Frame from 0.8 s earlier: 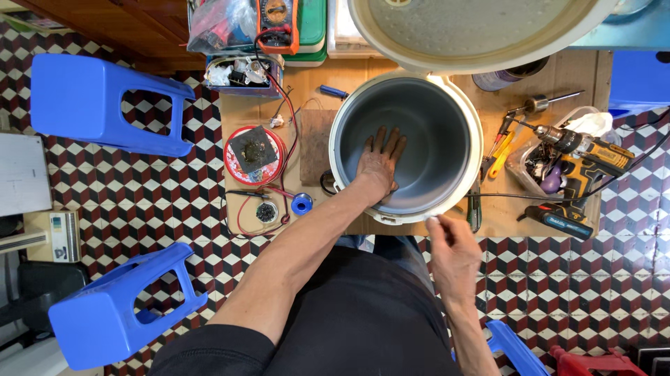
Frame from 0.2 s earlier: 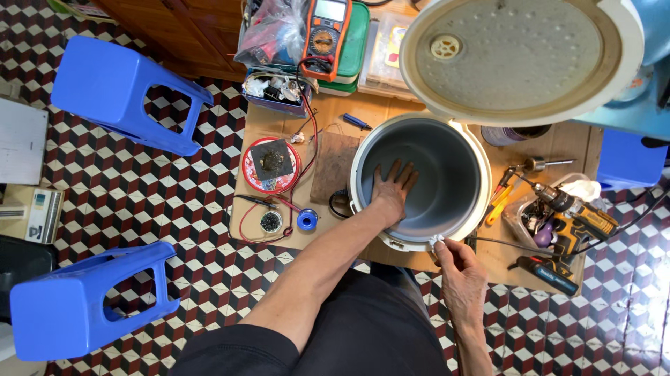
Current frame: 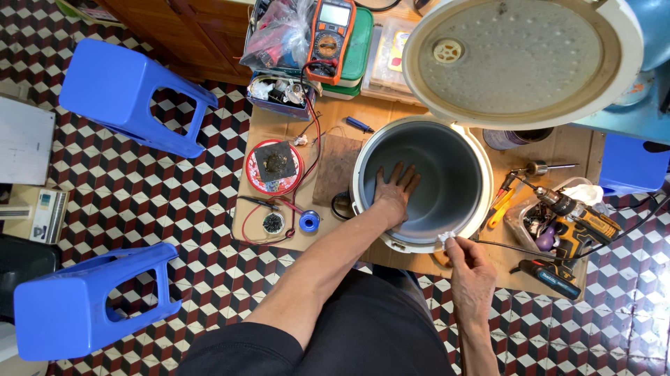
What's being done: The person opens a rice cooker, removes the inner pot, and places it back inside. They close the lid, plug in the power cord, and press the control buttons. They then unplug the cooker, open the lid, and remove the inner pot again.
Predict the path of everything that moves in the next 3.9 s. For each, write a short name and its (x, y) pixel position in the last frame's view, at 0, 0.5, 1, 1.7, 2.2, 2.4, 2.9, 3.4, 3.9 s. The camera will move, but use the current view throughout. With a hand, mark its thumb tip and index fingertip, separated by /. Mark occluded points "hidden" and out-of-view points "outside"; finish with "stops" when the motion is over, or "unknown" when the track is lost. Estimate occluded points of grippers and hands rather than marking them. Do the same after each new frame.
gray metal inner pot: (423, 182) (423, 181) (449, 193) (554, 250) (540, 237) (532, 234) (531, 224) (501, 199) (452, 173)
left hand: (401, 220)/(418, 176) (363, 149)/(363, 141) (386, 140)/(401, 141) (409, 212)/(418, 163) (397, 215)/(406, 161) (397, 215)/(406, 161) (402, 210)/(411, 160) (356, 160)/(355, 152) (362, 165)/(358, 153)
right hand: (453, 243)/(451, 239) (477, 195)/(487, 196) (502, 214)/(497, 206) (565, 301)/(568, 289) (556, 289)/(555, 279) (550, 285)/(549, 275) (546, 276)/(545, 267) (527, 246)/(526, 237) (495, 208)/(492, 201)

